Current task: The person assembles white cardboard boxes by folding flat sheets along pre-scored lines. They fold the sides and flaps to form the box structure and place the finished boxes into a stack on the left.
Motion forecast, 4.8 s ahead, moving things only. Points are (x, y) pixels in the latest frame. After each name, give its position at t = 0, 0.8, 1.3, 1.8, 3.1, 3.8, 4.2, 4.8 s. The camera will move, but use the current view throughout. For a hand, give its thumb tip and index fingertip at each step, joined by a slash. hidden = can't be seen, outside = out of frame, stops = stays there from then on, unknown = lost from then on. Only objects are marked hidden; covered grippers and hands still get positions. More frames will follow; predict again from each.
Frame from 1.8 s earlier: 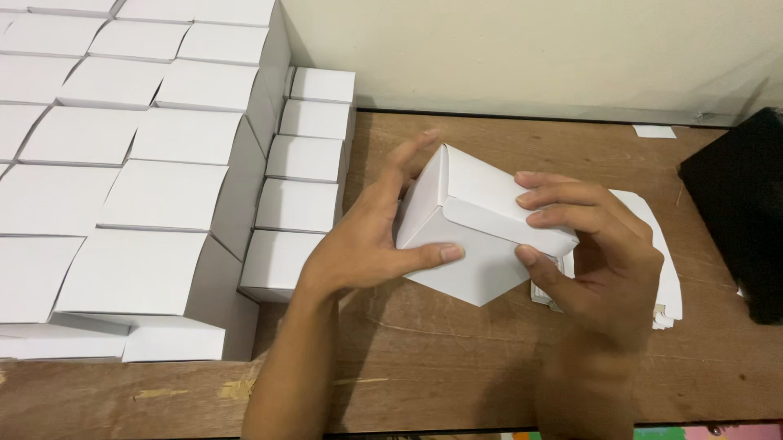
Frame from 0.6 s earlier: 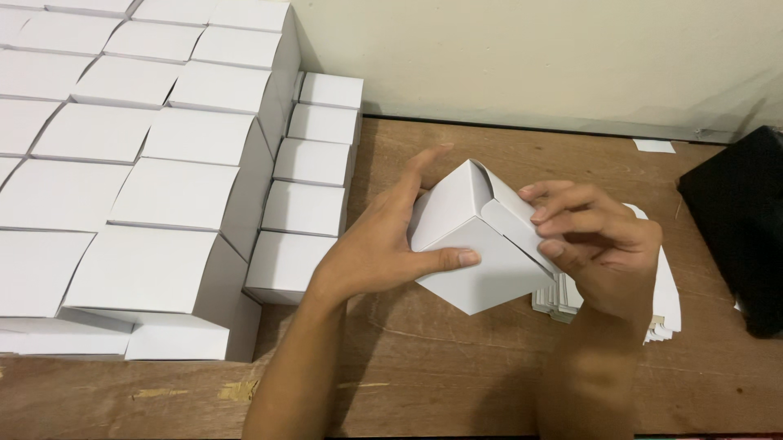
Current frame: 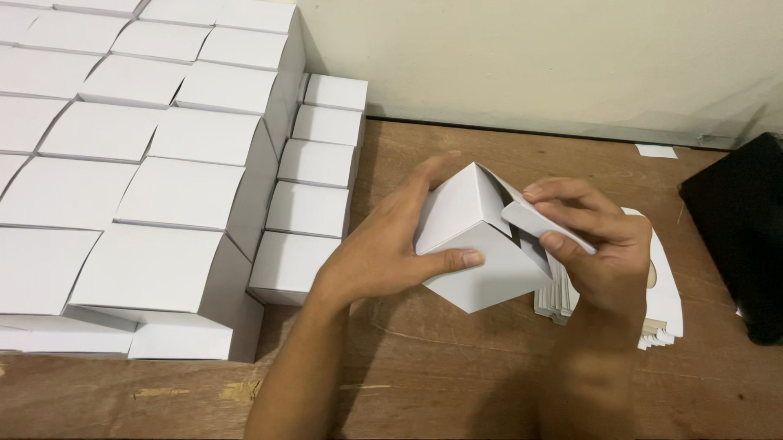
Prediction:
white cardboard box: (483, 237) (476, 184) (482, 188) (475, 202) (498, 238) (458, 306) (336, 340) (295, 315)
left hand: (481, 260)/(460, 155) (477, 219)/(447, 141) (479, 213)/(449, 143) (470, 203)/(447, 146) (496, 264)/(489, 228) (438, 374)/(428, 348) (314, 393)/(297, 384) (293, 380)/(279, 364)
right hand: (544, 234)/(541, 205) (508, 217)/(510, 205) (497, 224)/(491, 197) (491, 276)/(494, 216) (579, 260)/(543, 239) (500, 391)/(473, 350) (349, 392)/(328, 384) (309, 363)/(282, 350)

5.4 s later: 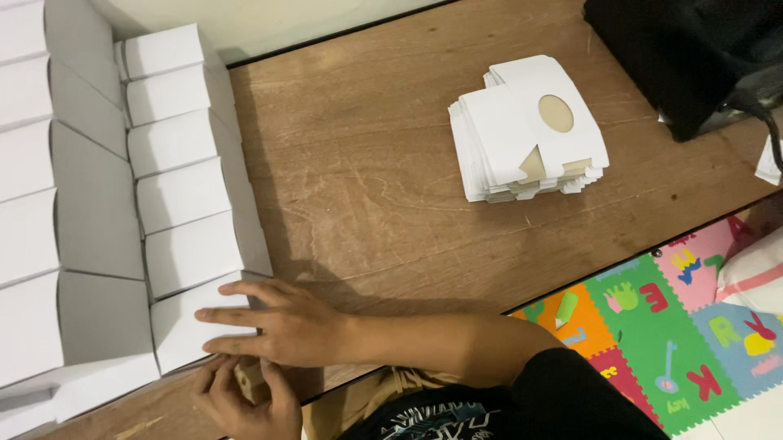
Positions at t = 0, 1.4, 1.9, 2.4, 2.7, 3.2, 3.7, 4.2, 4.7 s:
white box blank with oval window: (536, 120) (536, 120) (529, 127) (528, 121) (528, 115) (493, 124) (469, 152) (425, 170) (414, 159)
left hand: (258, 358)/(235, 356) (527, 203)/(535, 185) (525, 198)/(532, 184) (475, 189)/(477, 181) (475, 202)/(472, 186) (501, 242)/(480, 181) (450, 194)/(445, 166) (406, 168)/(390, 146) (383, 143)/(361, 127)
right hand: (235, 336)/(208, 345) (506, 202)/(509, 170) (516, 195)/(509, 176) (518, 171)/(511, 161) (530, 161)/(527, 153) (544, 149)/(553, 148) (553, 131)/(547, 109) (417, 180)/(444, 108) (413, 153)/(431, 102)

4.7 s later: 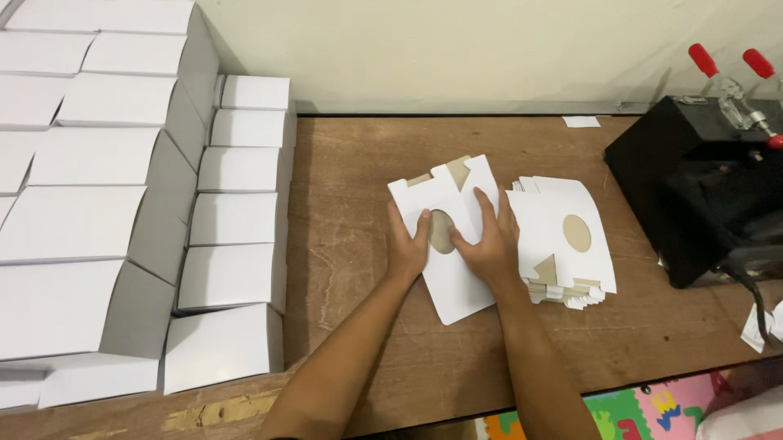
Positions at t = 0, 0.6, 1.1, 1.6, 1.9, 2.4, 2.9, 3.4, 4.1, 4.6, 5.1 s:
white box blank with oval window: (449, 235) (453, 238) (452, 233) (434, 245) (419, 243) (440, 239) (441, 248) (452, 263) (439, 226) (434, 157) (470, 123)
left hand: (427, 214)/(409, 195) (432, 211)/(409, 194) (436, 206)/(409, 182) (421, 234)/(381, 198) (412, 242)/(353, 209) (439, 266)/(382, 206) (426, 280)/(388, 207) (435, 289)/(410, 223) (408, 235)/(382, 172) (405, 187)/(375, 106) (462, 180)/(467, 148)
right hand: (450, 229)/(476, 189) (454, 232)/(483, 195) (454, 228)/(485, 189) (460, 246)/(473, 211) (459, 248)/(452, 231) (471, 257)/(483, 218) (450, 289)/(509, 246) (490, 284)/(489, 240) (545, 276)/(478, 197) (501, 187)/(528, 153) (498, 174)/(490, 169)

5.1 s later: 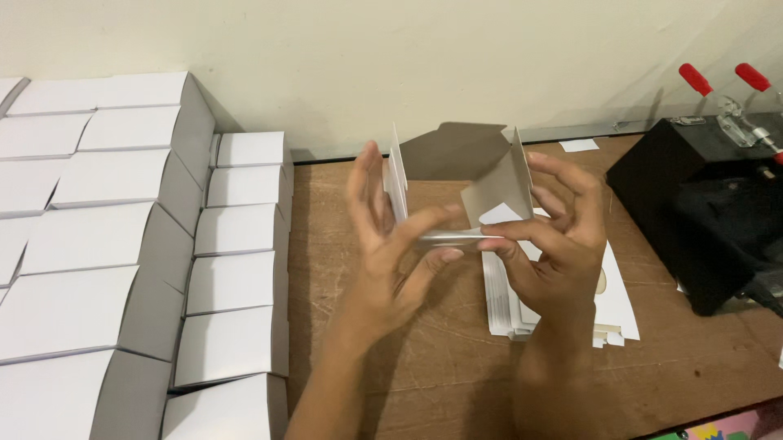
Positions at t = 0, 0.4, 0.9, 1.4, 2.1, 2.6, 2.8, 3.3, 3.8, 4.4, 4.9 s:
white box blank with oval window: (459, 189) (439, 193) (442, 195) (464, 263) (481, 208) (476, 192) (477, 187) (468, 237) (466, 235) (481, 235) (472, 221)
left hand: (457, 245)/(458, 216) (430, 240)/(431, 256) (423, 243)/(425, 257) (434, 257)/(455, 266) (455, 242)/(397, 166) (462, 246)/(424, 193) (476, 258)/(432, 202) (444, 236)/(412, 229) (451, 233)/(421, 208) (440, 244)/(435, 242) (444, 241)/(419, 205)
right hand: (493, 241)/(485, 231) (471, 242)/(472, 231) (473, 243)/(482, 233) (547, 256)/(510, 246) (496, 264)/(567, 185) (508, 218)/(599, 175) (512, 219)/(616, 169) (522, 225)/(512, 203) (517, 231)/(505, 219) (513, 232)/(530, 167) (539, 230)/(507, 191)

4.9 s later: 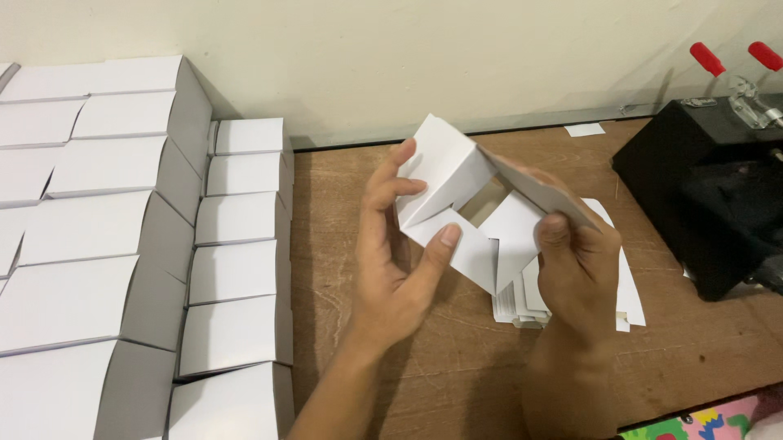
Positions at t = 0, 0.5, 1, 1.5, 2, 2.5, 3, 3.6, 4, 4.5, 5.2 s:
white box blank with oval window: (480, 208) (482, 199) (465, 171) (459, 163) (461, 162) (462, 162) (477, 145) (469, 173) (460, 177) (495, 182) (482, 198)
left hand: (451, 229)/(424, 191) (457, 225)/(431, 194) (435, 225)/(377, 183) (450, 234)/(398, 195) (456, 236)/(409, 197) (453, 234)/(409, 198) (465, 238)/(425, 192) (463, 234)/(472, 230) (455, 232)/(468, 237) (426, 256)/(432, 242) (474, 269)/(457, 197)
right hand: (550, 216)/(515, 176) (546, 196)/(533, 158) (525, 195)/(506, 179) (516, 257)/(541, 153) (484, 226)/(508, 190) (491, 223)/(574, 148) (521, 217)/(553, 171) (487, 228)/(488, 213) (552, 225)/(498, 235) (540, 220)/(566, 126) (515, 235)/(497, 211)

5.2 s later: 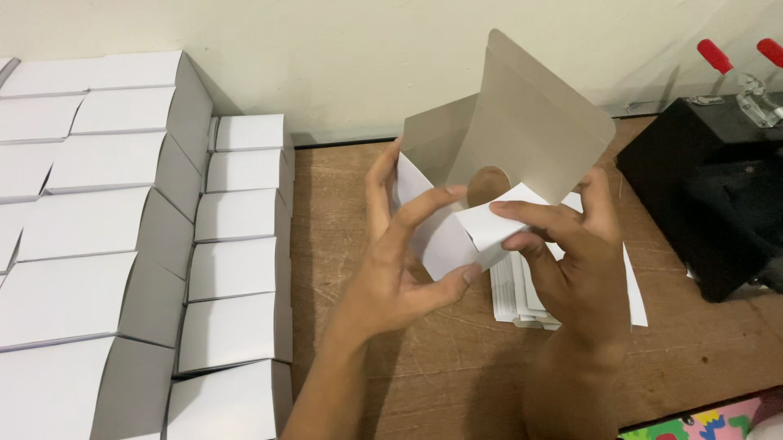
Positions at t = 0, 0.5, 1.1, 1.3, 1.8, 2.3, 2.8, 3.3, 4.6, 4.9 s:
white box blank with oval window: (483, 196) (468, 191) (465, 185) (460, 184) (460, 204) (501, 240) (477, 202) (485, 180) (481, 175) (469, 175)
left hand: (475, 268)/(458, 195) (468, 239)/(472, 236) (458, 234)/(452, 248) (450, 230)/(441, 243) (469, 237)/(459, 238) (447, 293)/(422, 186) (502, 270)/(461, 190) (494, 253)/(463, 200) (448, 228)/(486, 218) (430, 233)/(465, 216)
right hand: (517, 233)/(499, 209) (486, 231)/(473, 219) (496, 218)/(488, 219) (481, 214)/(486, 213) (501, 216)/(502, 209) (584, 231)/(583, 196) (574, 235)/(567, 211) (533, 216)/(508, 210) (496, 225)/(493, 208) (477, 234)/(485, 198)

